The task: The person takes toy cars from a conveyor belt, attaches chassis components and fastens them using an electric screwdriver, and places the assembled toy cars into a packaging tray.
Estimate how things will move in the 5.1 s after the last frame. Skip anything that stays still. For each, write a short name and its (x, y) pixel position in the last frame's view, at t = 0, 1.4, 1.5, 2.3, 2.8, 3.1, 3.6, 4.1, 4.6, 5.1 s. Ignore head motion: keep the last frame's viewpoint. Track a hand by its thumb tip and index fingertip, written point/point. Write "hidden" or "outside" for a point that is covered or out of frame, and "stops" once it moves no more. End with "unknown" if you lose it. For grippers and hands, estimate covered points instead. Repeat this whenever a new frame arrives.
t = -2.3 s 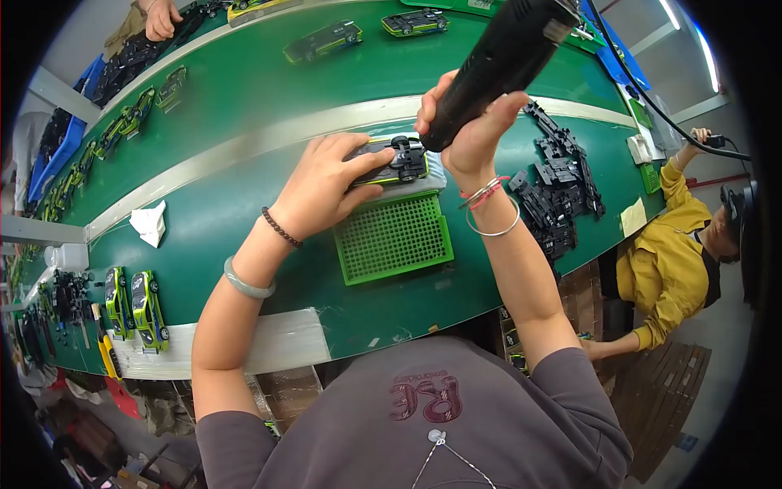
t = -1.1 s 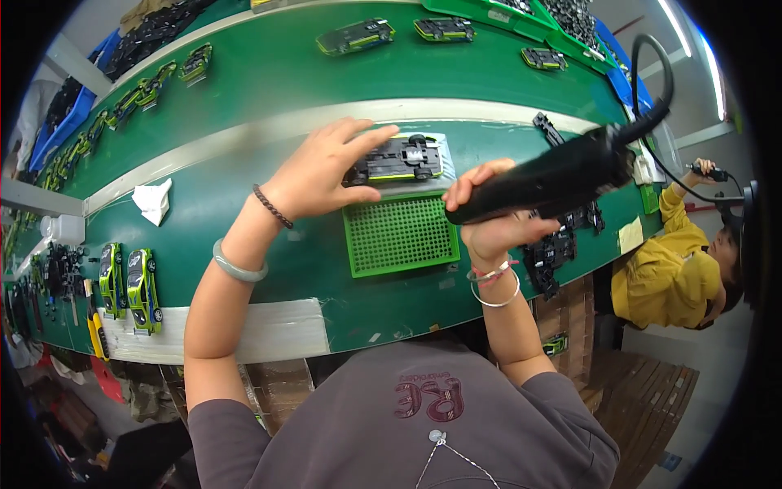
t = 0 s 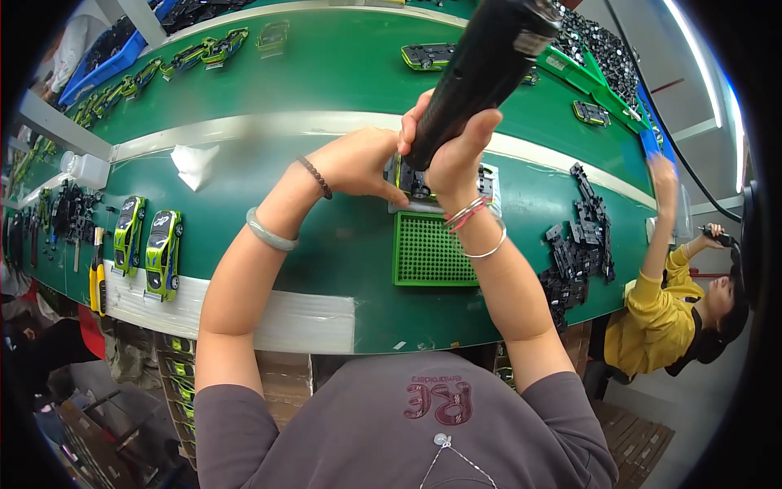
black electric screwdriver: (479, 76) (588, 231) (587, 232) (582, 215) (569, 202) (516, 189) (533, 232) stops
lime green toy car: (442, 181) (441, 90) (476, 98) (131, 275) (173, 375) (190, 317) (362, 280) (372, 273) (359, 272) (311, 95)
left hand: (400, 200)/(402, 157) (460, 89)/(456, 67) (494, 98)/(491, 85) (141, 300)/(122, 279) (160, 391)/(156, 367) (137, 322)/(193, 289) (354, 265)/(361, 238) (364, 257)/(369, 236) (291, 250)/(354, 225) (313, 117)/(313, 81)
right hand: (502, 120)/(413, 120) (581, 269)/(537, 217) (578, 269)/(535, 218) (588, 242)/(549, 197) (581, 209)/(546, 195) (516, 217)/(532, 200) (397, 277)/(390, 231) (393, 258)/(396, 205) (442, 378)/(430, 269) (546, 229)/(546, 214)

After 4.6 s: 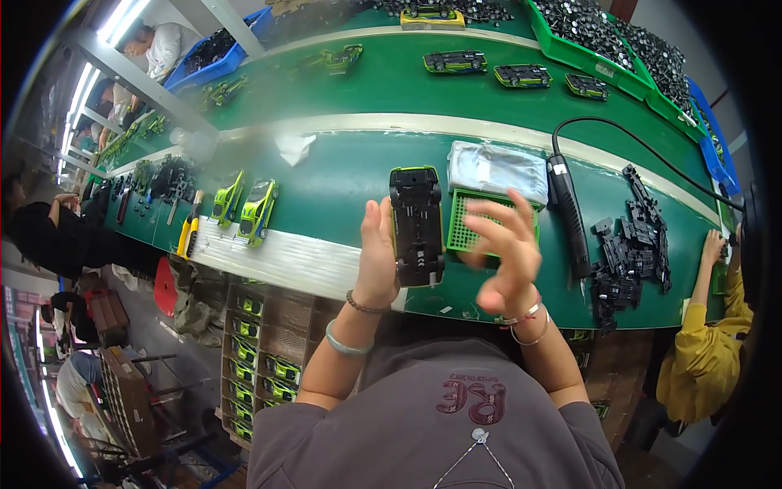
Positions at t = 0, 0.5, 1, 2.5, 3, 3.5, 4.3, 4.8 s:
black electric screwdriver: (569, 214) (569, 214) (565, 200) (567, 194) (575, 192) (631, 199) (628, 269) (633, 282)
lime green toy car: (417, 226) (391, 98) (454, 94) (453, 29) (241, 199) (287, 338) hidden hidden
lime green toy car: (455, 61) (455, 61) (455, 61) (455, 61) (455, 61) (455, 61) (488, 67) (500, 95)
left hand: (364, 197)/(418, 192) (392, 114)/(392, 88) (445, 99)/(447, 86) (432, 62)/(442, 25) (246, 203)/(239, 180) (276, 331)/(275, 351) (496, 82)/(496, 64) (500, 109)/(503, 84)
right hand: (466, 308)/(466, 214) (582, 205)/(585, 196) (562, 227)/(583, 207) (578, 219)/(596, 200) (578, 214)/(593, 188) (624, 190)/(638, 178) (610, 298)/(602, 243) (616, 311)/(598, 249)

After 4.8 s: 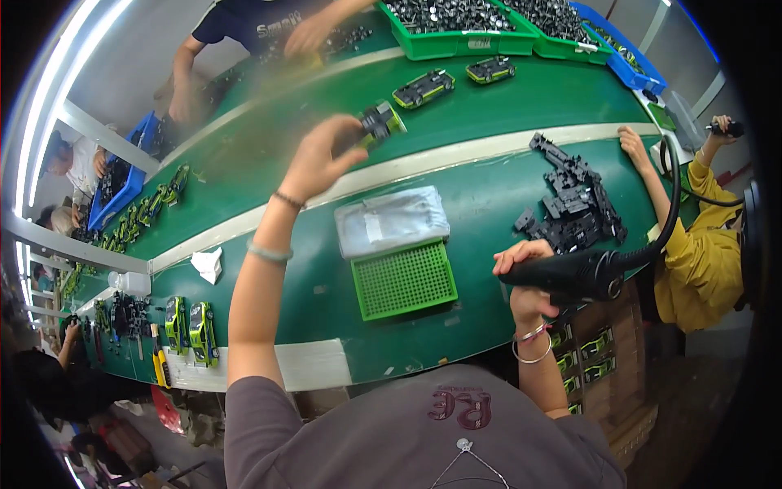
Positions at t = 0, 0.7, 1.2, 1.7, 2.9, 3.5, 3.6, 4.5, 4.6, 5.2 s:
black electric screwdriver: (565, 274) (526, 205) (516, 220) (508, 215) (464, 134) (438, 129) (479, 136) (512, 220) (510, 221) (499, 214)
lime green toy car: (369, 128) (392, 217) hidden hidden (392, 219) (391, 218) (392, 218) (392, 218) (391, 219) (386, 220)
left hand: (362, 156)/(356, 128) (383, 241)/(392, 208) unknown
right hand: (551, 318)/(516, 251) (545, 272)/(460, 214) (534, 276)/(460, 227) (511, 278)/(448, 231) (484, 183)/(421, 166) (464, 159)/(409, 161) (510, 188)/(423, 163) (540, 276)/(458, 232) (536, 278)/(456, 233) (522, 268)/(448, 230)

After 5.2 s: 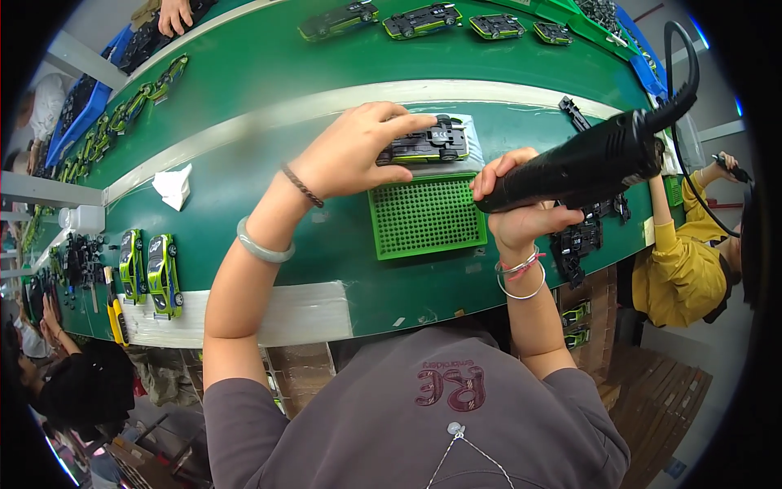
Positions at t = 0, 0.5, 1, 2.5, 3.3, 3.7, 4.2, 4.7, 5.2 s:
black electric screwdriver: (568, 164) (478, 24) (407, 32) (583, 197) (584, 181) (584, 167) (592, 189) (587, 203) (587, 195)
lime green toy car: (422, 142) (405, 144) (408, 144) (377, 61) (136, 192) (230, 391) hidden hidden hidden
lime green toy car: (338, 21) (338, 21) (338, 21) (338, 21) (338, 21) (338, 21) (338, 21) (338, 21) (407, 16)
left hand: (404, 170)/(427, 120) (365, 168)/(370, 118) (367, 168)/(366, 125) (416, 51)/(413, 33) (146, 226)/(133, 200) (235, 397)/(226, 397) (195, 349)/(196, 359) (381, 57)/(376, 32) (384, 43)/(379, 19)
right hand: (589, 225)/(500, 167) (535, 92)/(380, 61) (437, 75)/(354, 81) (562, 202)/(534, 188) (594, 223)/(539, 167) (600, 207)/(539, 155) (603, 232)/(547, 170) (602, 252)/(538, 190) (594, 227)/(531, 191)

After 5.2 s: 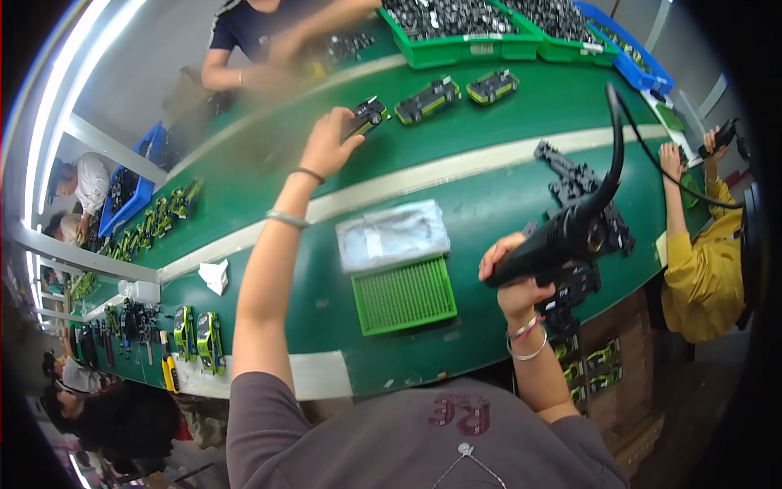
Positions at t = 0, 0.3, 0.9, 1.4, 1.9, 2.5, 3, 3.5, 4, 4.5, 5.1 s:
black electric screwdriver: (547, 248) (543, 243) (544, 244) (544, 243) (494, 201) (431, 178) (423, 182) (520, 172) (491, 201) (473, 203) (496, 151)
lime green toy car: (360, 120) (389, 225) (394, 231) stops
left hand: (360, 140)/(350, 119) (378, 247)/(378, 216) (384, 250)/(393, 227) (385, 247)/(396, 221) (379, 246)/(401, 224) (383, 245)/(401, 221) (383, 250)/(400, 226) (388, 251)/(402, 227) stops
right hand: (552, 282)/(495, 256) (560, 292)/(494, 250) (564, 285)/(497, 250) (564, 287)/(495, 251) (499, 230)/(463, 237) (425, 236)/(434, 222) (424, 239)/(433, 225) (513, 222)/(468, 205) (511, 263)/(439, 219) (478, 267)/(427, 222) (537, 231)/(430, 175)

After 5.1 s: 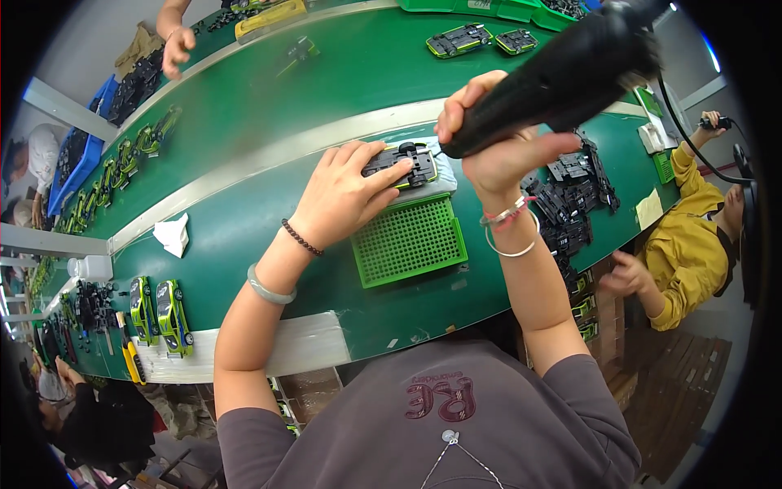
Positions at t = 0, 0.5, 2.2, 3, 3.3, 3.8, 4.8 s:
black electric screwdriver: (550, 83) (502, 74) hidden (491, 66) (373, 65) (347, 71) (552, 182)
lime green toy car: (396, 167) (395, 169) (395, 166) (380, 170) (378, 172) (379, 176) (228, 135)
left hand: (389, 192)/(407, 163) (389, 192)/(408, 163) (389, 192)/(408, 163) (343, 207)/(337, 160) (347, 205)/(342, 159) (348, 210)/(338, 169) (254, 133)/(246, 114)
right hand: (590, 165)/(463, 101) (537, 129)/(438, 105) unknown

